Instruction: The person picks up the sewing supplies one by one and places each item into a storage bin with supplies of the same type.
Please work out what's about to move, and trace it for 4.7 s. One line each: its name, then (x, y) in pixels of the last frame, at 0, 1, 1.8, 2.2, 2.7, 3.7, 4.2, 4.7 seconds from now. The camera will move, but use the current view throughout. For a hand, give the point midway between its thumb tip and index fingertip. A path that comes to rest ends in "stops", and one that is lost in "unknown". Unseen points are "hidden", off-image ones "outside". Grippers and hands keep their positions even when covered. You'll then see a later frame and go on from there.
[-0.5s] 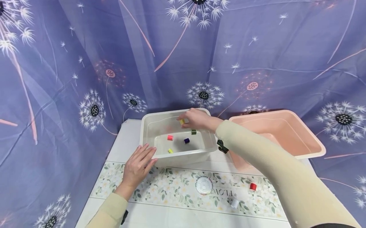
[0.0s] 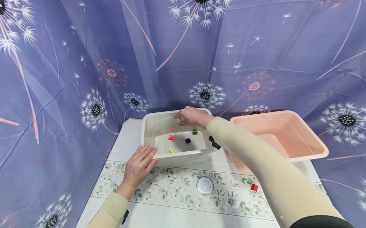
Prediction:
pale yellow thread spool: (180, 120) (181, 136) stops
right hand: (179, 122) (178, 124) (183, 127) (190, 130) (202, 135) (216, 152) (220, 160) (227, 171)

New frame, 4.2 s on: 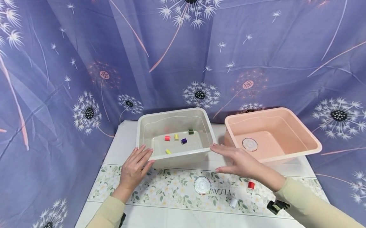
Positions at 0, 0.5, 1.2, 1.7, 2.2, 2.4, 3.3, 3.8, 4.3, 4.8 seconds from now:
white thread spool: (233, 203) (233, 203) (233, 203) (233, 203) (233, 203) (233, 203) (234, 201) (232, 197) (231, 195) (226, 192)
right hand: (215, 160) (222, 170) (228, 179) (231, 184) (233, 190) (234, 193) (233, 197) (232, 196) (231, 195) (226, 191)

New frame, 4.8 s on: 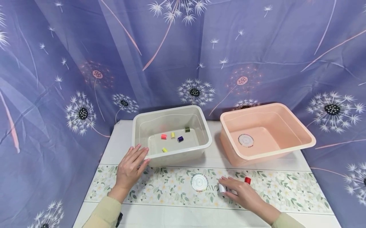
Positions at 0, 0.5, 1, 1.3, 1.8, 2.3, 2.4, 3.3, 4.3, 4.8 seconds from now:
white thread spool: (222, 188) (215, 182) (209, 173) (204, 166) (197, 155) (190, 145) (189, 142) (180, 131) (167, 126) (164, 125)
right hand: (223, 187) (216, 181) (210, 172) (205, 166) (199, 155) (193, 144) (191, 142) (181, 130) (169, 126) (166, 126)

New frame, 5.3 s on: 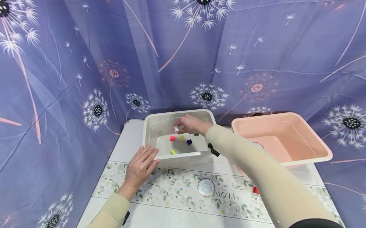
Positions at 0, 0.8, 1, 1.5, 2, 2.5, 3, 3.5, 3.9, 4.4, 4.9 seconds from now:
white thread spool: (176, 129) (177, 151) stops
right hand: (178, 131) (184, 129) (187, 129) (194, 131) (202, 132) (211, 135) (220, 143) (228, 152) (234, 162) (237, 171) (238, 181)

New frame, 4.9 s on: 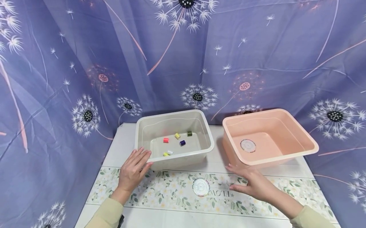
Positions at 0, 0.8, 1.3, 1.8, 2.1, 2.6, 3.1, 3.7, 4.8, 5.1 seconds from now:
red thread spool: (249, 186) (249, 186) (249, 186) (249, 186) (249, 186) (250, 187) (247, 188) (235, 189) (212, 173) (207, 167)
right hand: (229, 178) (244, 185) (250, 185) (252, 188) (250, 187) (248, 186) (245, 188) (234, 189) (211, 173) (206, 167)

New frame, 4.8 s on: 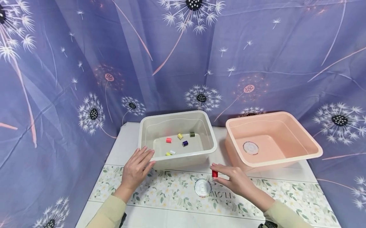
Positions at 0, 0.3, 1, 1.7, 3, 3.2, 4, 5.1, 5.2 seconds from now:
red thread spool: (215, 174) (210, 168) (207, 159) (201, 145) (192, 124) (190, 124) (196, 144) stops
right hand: (214, 174) (209, 168) (205, 159) (200, 144) (192, 126) (191, 125) (190, 125) (207, 132) (210, 134)

